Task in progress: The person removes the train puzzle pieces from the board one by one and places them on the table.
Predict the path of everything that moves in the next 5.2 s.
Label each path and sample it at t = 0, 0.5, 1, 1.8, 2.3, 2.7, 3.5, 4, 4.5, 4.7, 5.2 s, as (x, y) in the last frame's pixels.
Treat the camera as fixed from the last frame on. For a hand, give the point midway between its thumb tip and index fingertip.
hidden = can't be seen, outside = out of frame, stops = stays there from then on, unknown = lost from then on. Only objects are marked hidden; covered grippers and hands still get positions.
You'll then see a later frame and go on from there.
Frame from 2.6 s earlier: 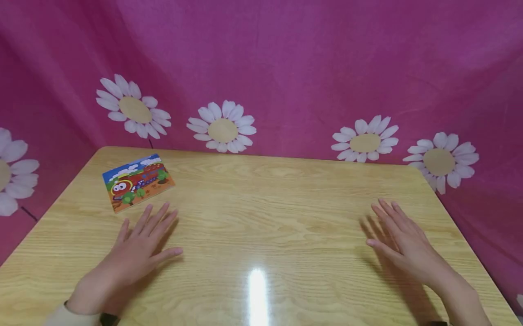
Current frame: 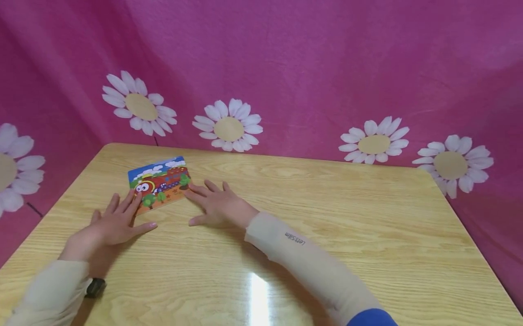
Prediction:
train puzzle board: (160, 184) (179, 190) (201, 199) (230, 213) (243, 221) (252, 229) (265, 246) (266, 251) stops
left hand: (157, 206) (174, 214) (193, 222) unknown

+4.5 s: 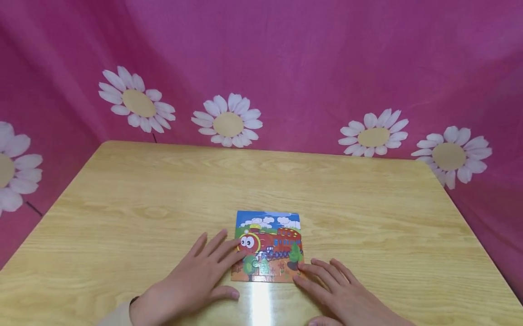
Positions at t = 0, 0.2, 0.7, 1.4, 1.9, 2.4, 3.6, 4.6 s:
corner puzzle piece with cloud and red roof: (289, 224) (289, 224) (289, 224) (290, 224) (288, 223) (289, 223) (390, 224) (398, 223)
left hand: (251, 266) (257, 258) (275, 255) unknown
right hand: (299, 288) (301, 265) (296, 221) (297, 219) (296, 217) (297, 216) (392, 218) (398, 215)

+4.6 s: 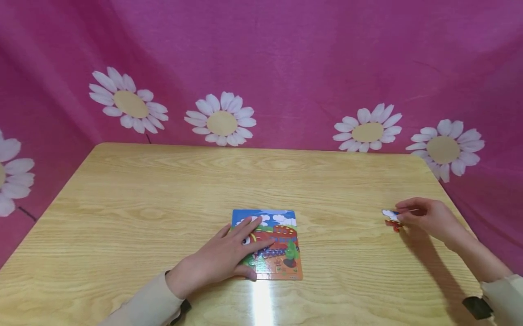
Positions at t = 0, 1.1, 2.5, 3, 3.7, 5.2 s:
edge puzzle piece with cloud and blue sky: (265, 219) (265, 219) (279, 214) (326, 210) (363, 211) (366, 215)
left hand: (269, 255) (261, 250) stops
right hand: (393, 210) (281, 215) (288, 209) (330, 205) (365, 207) (301, 211)

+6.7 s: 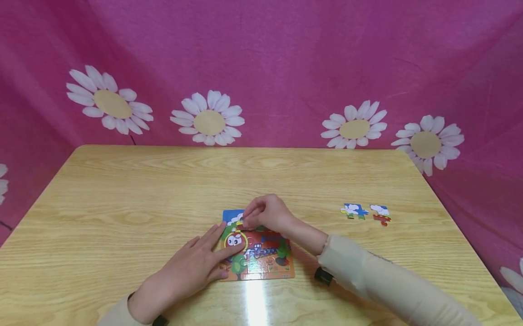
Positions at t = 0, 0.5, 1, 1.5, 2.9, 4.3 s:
corner puzzle piece with train chimney: (235, 220) (271, 211) (311, 203) (325, 208) stops
right hand: (248, 217) (282, 206) (320, 199) (332, 204) (291, 225) (284, 231)

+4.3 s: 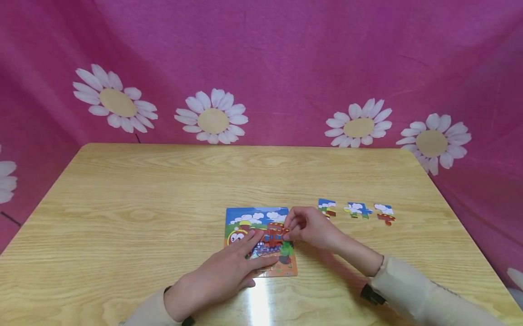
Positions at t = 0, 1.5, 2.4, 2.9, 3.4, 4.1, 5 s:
puzzle piece with red carriage windows and treetop: (277, 236) (371, 235) (391, 239) stops
right hand: (287, 230) (375, 225) (392, 229) (389, 227) (320, 221) (272, 222) (264, 223)

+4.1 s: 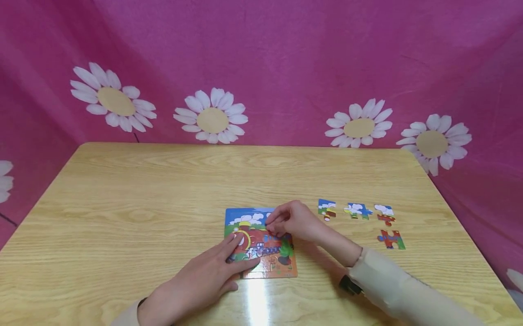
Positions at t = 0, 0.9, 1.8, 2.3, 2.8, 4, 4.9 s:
puzzle piece with red train body and blue wheels: (258, 240) (257, 239) (301, 232) (335, 231) (361, 233) (367, 239) (367, 239)
left hand: (254, 267) (253, 268) (254, 265) (253, 266) (254, 265) (255, 264) (243, 270)
right hand: (272, 223) (264, 223) (306, 217) (338, 217) (362, 222) (334, 219) (252, 223)

